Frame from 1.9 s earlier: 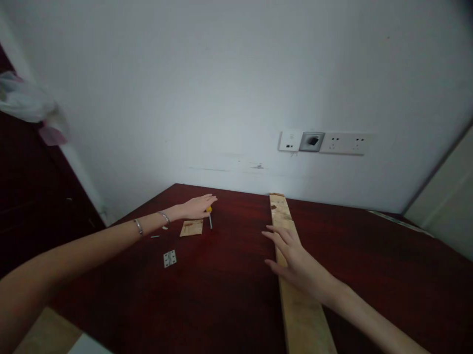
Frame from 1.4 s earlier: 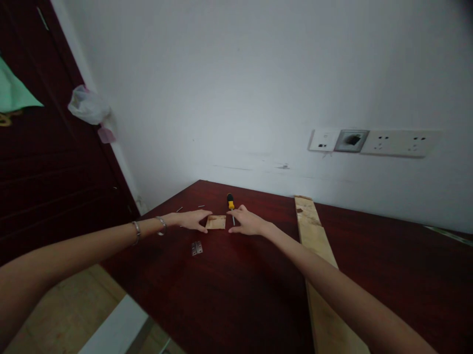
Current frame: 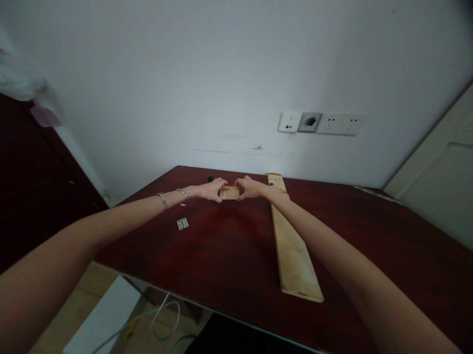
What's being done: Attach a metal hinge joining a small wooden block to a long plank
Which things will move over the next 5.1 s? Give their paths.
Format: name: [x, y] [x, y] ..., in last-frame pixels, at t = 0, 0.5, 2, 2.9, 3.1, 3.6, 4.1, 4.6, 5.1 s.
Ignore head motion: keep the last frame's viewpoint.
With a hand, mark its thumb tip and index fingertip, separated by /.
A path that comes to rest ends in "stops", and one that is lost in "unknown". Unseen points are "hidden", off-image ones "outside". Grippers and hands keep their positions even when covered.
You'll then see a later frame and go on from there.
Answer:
small wooden block: [230, 193] [254, 197] [258, 198] [257, 201] stops
left hand: [221, 201]/[228, 187] [244, 203]/[251, 190] [250, 202]/[255, 191] [248, 205]/[253, 194] [249, 207]/[253, 193] stops
right hand: [239, 201]/[235, 188] [262, 205]/[258, 190] [279, 204]/[285, 202] [279, 203]/[283, 202] [278, 203]/[284, 202] [270, 203]/[279, 197] [268, 195]/[280, 190] [268, 194]/[282, 189] [274, 193]/[281, 192]

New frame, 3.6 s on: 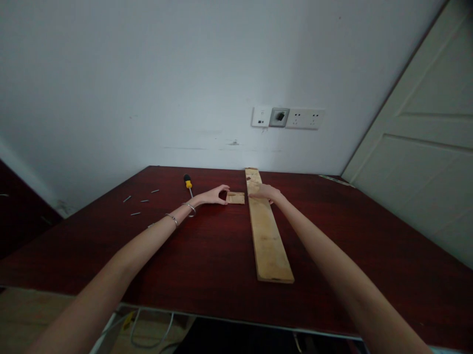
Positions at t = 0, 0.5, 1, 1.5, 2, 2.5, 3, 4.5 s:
left hand: [227, 204]/[231, 189] [227, 204]/[231, 190] [229, 205]/[233, 190] [229, 205]/[234, 190] [229, 206]/[233, 192] [229, 204]/[233, 190] [215, 184]/[218, 181] [144, 212]/[148, 210]
right hand: [247, 197]/[256, 191] [246, 190]/[257, 185] [245, 189]/[258, 183] [251, 187]/[258, 186] [255, 193]/[260, 190] [256, 192]/[260, 186] [268, 188]/[270, 177] [242, 198]/[238, 194]

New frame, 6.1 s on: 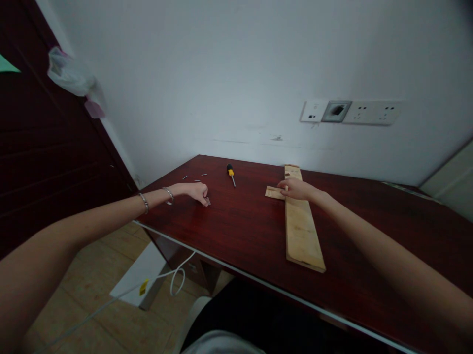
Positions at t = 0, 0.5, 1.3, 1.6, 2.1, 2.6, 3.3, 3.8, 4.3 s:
metal hinge: hidden hidden [206, 201] [207, 199] [211, 198] [218, 194] [287, 176] [292, 176] [290, 173]
right hand: [282, 191]/[278, 190] [283, 192]/[279, 191] [282, 193]/[277, 190] [283, 194]/[278, 191] [286, 195]/[281, 191] [284, 193]/[280, 190] [289, 176]/[287, 175] [294, 175]/[293, 171] [295, 171]/[288, 169]

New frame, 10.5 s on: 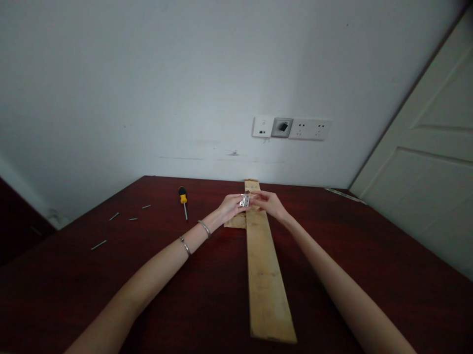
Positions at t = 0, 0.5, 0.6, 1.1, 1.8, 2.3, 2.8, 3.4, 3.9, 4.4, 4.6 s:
left hand: [245, 197]/[250, 197] [245, 199]/[251, 197] [245, 198]/[251, 197] [240, 195]/[245, 197] [247, 195]/[248, 199] [245, 198]/[246, 194] [251, 200]/[252, 200] [248, 200]/[249, 200] [248, 201]/[249, 201] [243, 211]/[246, 196] [245, 214]/[248, 201]
right hand: [251, 201]/[249, 194] [248, 207]/[247, 196] [248, 207]/[247, 197] [250, 207]/[249, 196] [250, 206]/[249, 194] [248, 204]/[249, 192] [247, 205]/[247, 193] [246, 207]/[244, 194] [249, 207]/[248, 196] [247, 207]/[246, 197] [245, 211]/[243, 201]

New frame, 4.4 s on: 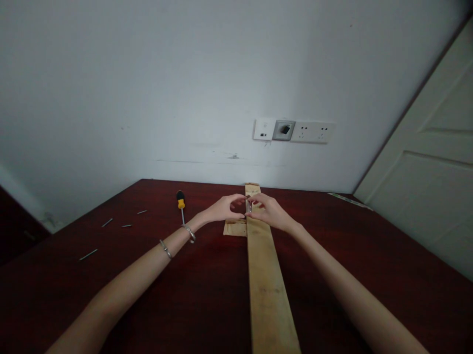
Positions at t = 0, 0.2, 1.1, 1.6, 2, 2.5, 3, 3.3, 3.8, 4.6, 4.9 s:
metal hinge: [248, 206] [247, 211] [246, 213] [246, 215] [247, 226] stops
left hand: [243, 218]/[247, 201] [246, 222]/[249, 207] [246, 223]/[248, 211] [242, 222]/[245, 212] [245, 234]/[246, 224] stops
right hand: [247, 214]/[247, 203] [246, 218]/[244, 207] [245, 220]/[243, 209] [250, 223]/[247, 213] [250, 233]/[249, 224] [251, 234]/[249, 225] [251, 223]/[256, 224] stops

